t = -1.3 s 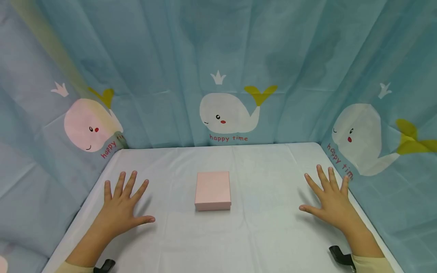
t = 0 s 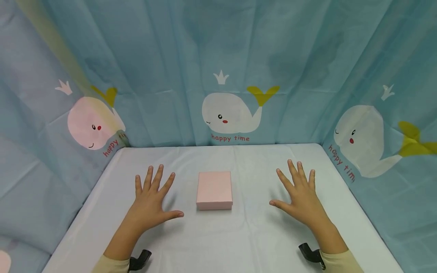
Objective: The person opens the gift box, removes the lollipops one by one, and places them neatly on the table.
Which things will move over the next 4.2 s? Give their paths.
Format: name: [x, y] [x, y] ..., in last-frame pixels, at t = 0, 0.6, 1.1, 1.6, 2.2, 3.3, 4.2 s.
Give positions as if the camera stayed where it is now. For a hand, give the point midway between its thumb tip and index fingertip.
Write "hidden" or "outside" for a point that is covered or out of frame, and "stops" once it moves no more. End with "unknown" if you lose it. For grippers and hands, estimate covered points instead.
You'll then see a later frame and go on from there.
left hand: [173, 196] [184, 193] unknown
right hand: [271, 189] [247, 189] [233, 189] [229, 194] [225, 199] [227, 196] [227, 194]

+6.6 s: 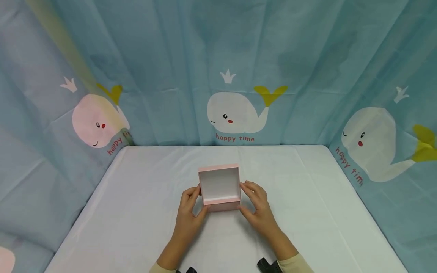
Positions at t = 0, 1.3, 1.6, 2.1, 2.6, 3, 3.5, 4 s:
pink gift box lid: [220, 184] [187, 182] [176, 184] [162, 188] [158, 195] [161, 198] stops
left hand: [200, 197] [165, 195] [155, 198] [140, 199] [138, 207] [141, 210] [141, 209] [138, 200]
right hand: [235, 198] [198, 189] [187, 192] [170, 195] [167, 203] [169, 204] [168, 206] [160, 209]

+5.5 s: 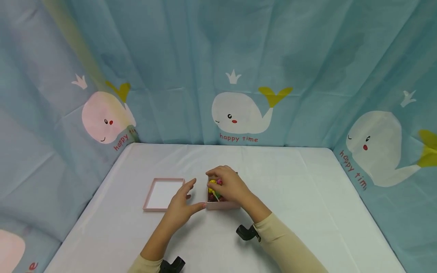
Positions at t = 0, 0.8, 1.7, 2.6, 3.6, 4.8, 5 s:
yellow lollipop: [211, 190] [211, 190] [210, 190] [210, 184] [238, 177] [254, 180] [254, 180]
left hand: [196, 193] [207, 196] stops
right hand: [202, 181] [206, 188] [204, 193] [205, 186] [233, 177] [250, 180] [250, 180]

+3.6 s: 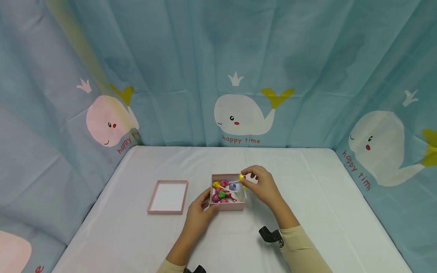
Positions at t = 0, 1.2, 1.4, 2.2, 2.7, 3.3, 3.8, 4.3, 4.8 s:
yellow lollipop: [242, 178] [257, 181] stops
right hand: [237, 178] [253, 181] [253, 181] [253, 179] [246, 173] [220, 179] [217, 189] [215, 194] [215, 195]

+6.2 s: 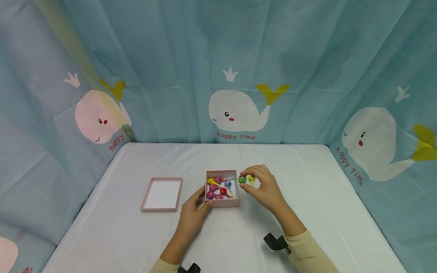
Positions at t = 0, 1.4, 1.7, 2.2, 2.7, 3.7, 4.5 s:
green lollipop: [242, 180] [266, 178] stops
right hand: [237, 181] [261, 177] [261, 177] [260, 178] [258, 172] [224, 178] [216, 192]

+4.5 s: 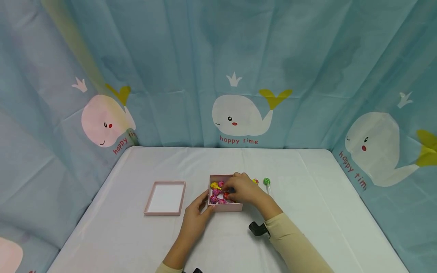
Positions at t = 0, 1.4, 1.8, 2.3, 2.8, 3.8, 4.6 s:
red lollipop: [226, 196] [227, 184] [245, 182] [265, 180] [276, 176] [279, 181] [278, 182]
right hand: [220, 196] [222, 186] [240, 184] [261, 182] [273, 176] [277, 181] [276, 178]

